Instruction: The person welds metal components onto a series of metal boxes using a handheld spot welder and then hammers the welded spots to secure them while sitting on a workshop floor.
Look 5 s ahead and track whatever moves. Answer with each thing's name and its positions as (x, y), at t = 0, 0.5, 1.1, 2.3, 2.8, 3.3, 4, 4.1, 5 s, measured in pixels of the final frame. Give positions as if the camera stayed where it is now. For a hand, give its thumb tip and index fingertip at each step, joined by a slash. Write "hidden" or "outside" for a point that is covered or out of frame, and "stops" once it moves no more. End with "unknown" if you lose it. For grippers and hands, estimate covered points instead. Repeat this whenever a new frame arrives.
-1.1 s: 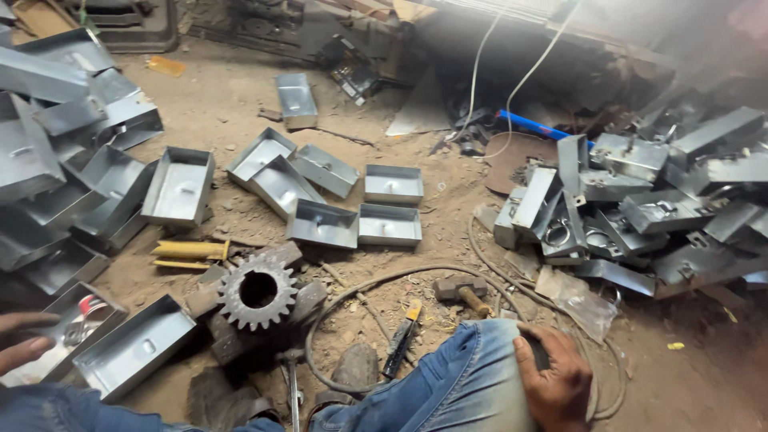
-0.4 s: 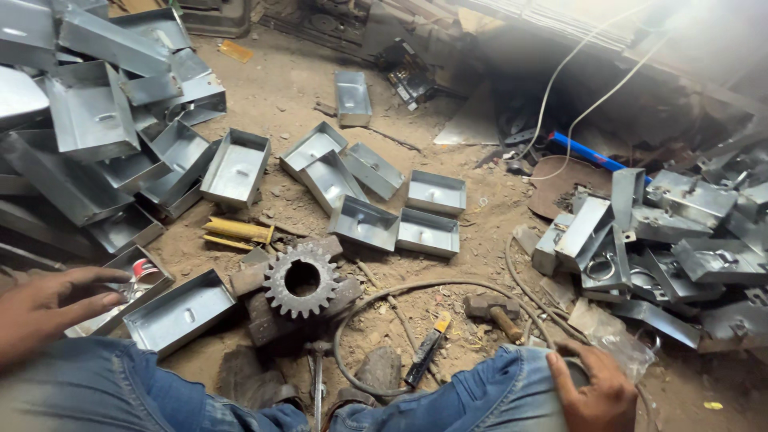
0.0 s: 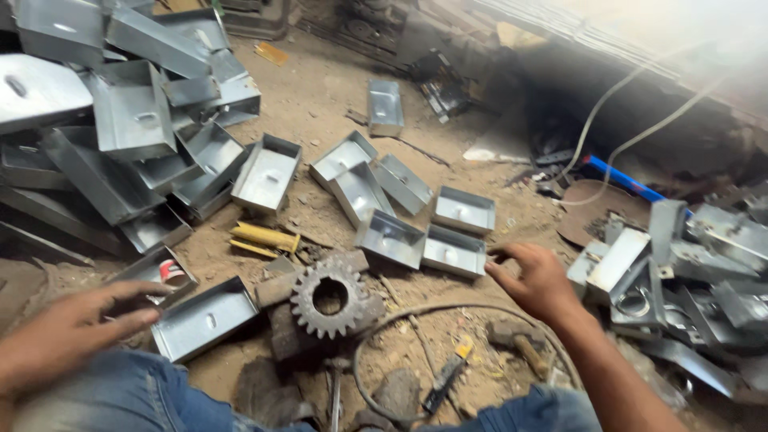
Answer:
galvanized metal box with ring latch: (403, 184) (403, 184) (411, 174) (329, 304) (336, 293) (334, 289) (338, 289) (338, 291) (319, 331)
left hand: (156, 315)/(161, 299) (157, 348)/(155, 334) (169, 341)/(167, 331) (178, 313)/(181, 295) (315, 357)/(309, 317) (306, 337)/(309, 313) (290, 321)/(287, 321) (293, 319)/(288, 321) (340, 297)/(317, 307)
right hand: (487, 267)/(492, 255) (407, 197)/(417, 182) (413, 195)/(418, 184) (388, 311)/(390, 295) (380, 387)/(386, 356) (365, 413)/(363, 375) (365, 408)/(362, 371) (360, 411)/(359, 376) (334, 398)/(347, 378)

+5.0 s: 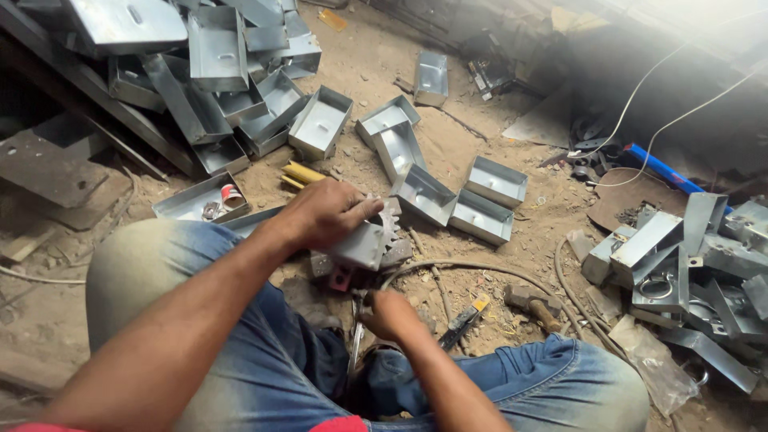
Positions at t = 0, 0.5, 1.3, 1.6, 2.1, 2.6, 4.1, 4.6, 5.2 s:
galvanized metal box with ring latch: (356, 238) (403, 220) (349, 216) (321, 229) (330, 216) (370, 238) (364, 225) stops
ball-peen hammer with steel handle: (356, 336) (356, 327) (378, 319) (425, 294) (442, 289) (403, 303) (426, 252) (418, 252) (414, 252)
left hand: (379, 205)/(357, 218) (352, 163)/(339, 205) (360, 168)/(336, 202) (362, 188)/(329, 203) (363, 191)/(330, 205) (388, 252)/(368, 240) (385, 197)/(376, 205) stops
right hand: (358, 321)/(371, 310) (352, 343)/(370, 331) (368, 302)/(365, 289) (422, 265)/(419, 253) (422, 271)/(428, 279) (426, 262)/(401, 275) (430, 266)/(417, 293) (423, 257)/(413, 285) (418, 257)/(409, 284)

